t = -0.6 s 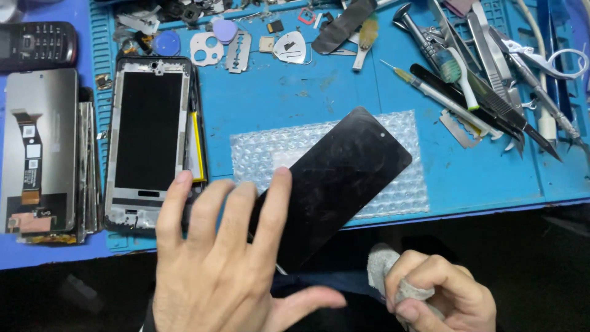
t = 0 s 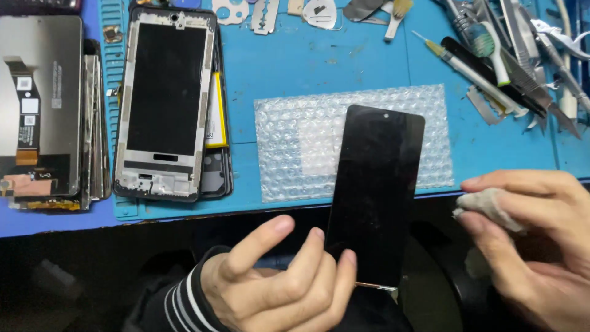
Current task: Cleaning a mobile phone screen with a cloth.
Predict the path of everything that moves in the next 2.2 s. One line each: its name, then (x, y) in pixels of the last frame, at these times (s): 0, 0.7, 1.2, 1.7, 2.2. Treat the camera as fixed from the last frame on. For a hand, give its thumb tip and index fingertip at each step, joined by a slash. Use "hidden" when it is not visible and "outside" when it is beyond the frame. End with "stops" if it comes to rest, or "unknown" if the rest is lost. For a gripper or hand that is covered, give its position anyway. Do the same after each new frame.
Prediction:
black phone screen panel: (375, 196) (364, 191) (362, 193) (360, 193) (359, 197)
small grey-white cloth: (489, 207) (388, 171) (381, 184) (388, 186) (375, 158)
left hand: (333, 255)/(357, 260) (331, 229)/(335, 226) (329, 235)/(330, 228) (327, 230)/(328, 227) (326, 235)/(329, 230)
right hand: (468, 225)/(495, 199) (382, 197)/(394, 187) (368, 170)/(378, 171) (395, 212)/(396, 183) (400, 174)/(361, 158)

